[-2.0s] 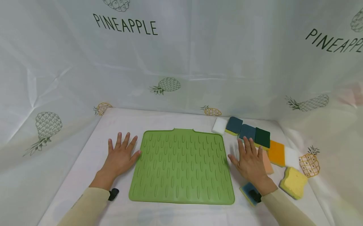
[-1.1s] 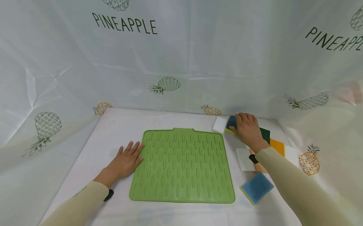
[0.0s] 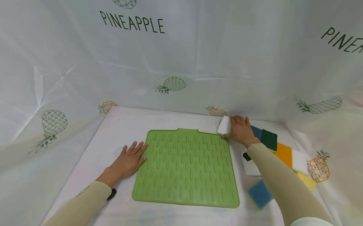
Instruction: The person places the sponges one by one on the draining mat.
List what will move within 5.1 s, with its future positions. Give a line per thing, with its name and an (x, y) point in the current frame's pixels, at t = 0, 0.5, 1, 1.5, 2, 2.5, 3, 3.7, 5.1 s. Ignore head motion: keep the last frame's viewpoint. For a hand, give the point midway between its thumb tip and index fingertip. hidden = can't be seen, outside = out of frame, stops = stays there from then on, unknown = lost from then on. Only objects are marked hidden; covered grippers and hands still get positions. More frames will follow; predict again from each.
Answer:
white sponge: (224, 126) (225, 124) (223, 125) (224, 124) (224, 125) (225, 122) (218, 123) (176, 135) (156, 140)
right hand: (229, 127) (230, 126) (230, 124) (229, 127) (230, 126) (232, 124) (224, 125) (180, 136) (158, 141)

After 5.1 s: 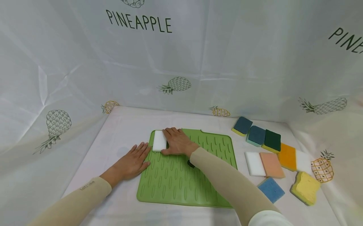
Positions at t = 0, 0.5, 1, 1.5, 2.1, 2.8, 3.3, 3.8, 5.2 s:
dark blue and yellow sponge: (242, 126) (242, 126) (242, 126) (242, 126) (244, 126) (244, 126) (243, 124) (229, 124) (193, 132)
right hand: (162, 141) (162, 141) (161, 141) (196, 129) (250, 127) (251, 127) (249, 126) (234, 125) (195, 134)

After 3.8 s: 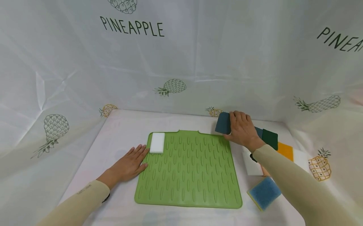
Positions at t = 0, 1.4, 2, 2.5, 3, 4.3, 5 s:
dark blue and yellow sponge: (223, 124) (188, 133) (176, 140) (173, 141) stops
right hand: (230, 125) (192, 135) (178, 141) (176, 142) (175, 142) (183, 135) (246, 131)

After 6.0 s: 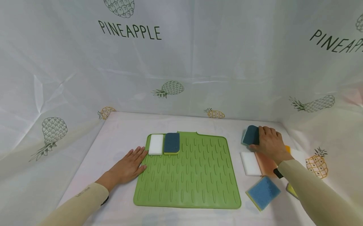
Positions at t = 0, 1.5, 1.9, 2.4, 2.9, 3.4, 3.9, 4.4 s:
dark blue and teal sponge: (251, 136) (227, 133) (218, 133) (201, 136) (190, 141) stops
right hand: (258, 138) (233, 135) (223, 135) (204, 137) (193, 142) stops

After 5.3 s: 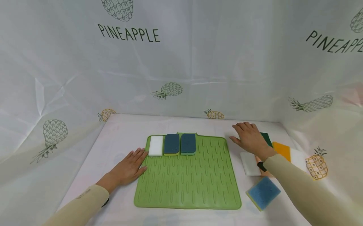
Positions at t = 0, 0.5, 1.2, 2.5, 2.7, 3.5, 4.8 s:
dark green and yellow sponge: (266, 139) (261, 141) (264, 141) (241, 131) (232, 131) (211, 138) (205, 143)
right hand: (235, 133) (268, 141) (272, 141) (247, 133) (238, 133) (215, 140) (206, 143)

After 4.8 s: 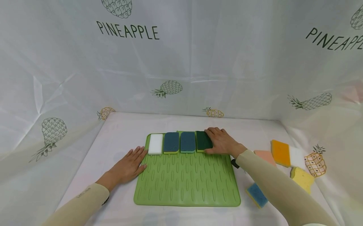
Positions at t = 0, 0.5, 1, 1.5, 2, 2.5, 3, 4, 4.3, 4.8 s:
white sponge: (250, 165) (250, 165) (250, 165) (250, 165) (250, 161) (251, 162) (249, 154) (234, 143) (231, 142) (224, 141)
right hand: (206, 142) (205, 142) (205, 141) (228, 141) (254, 160) (256, 163) (252, 156) (237, 145) (234, 144) (226, 142)

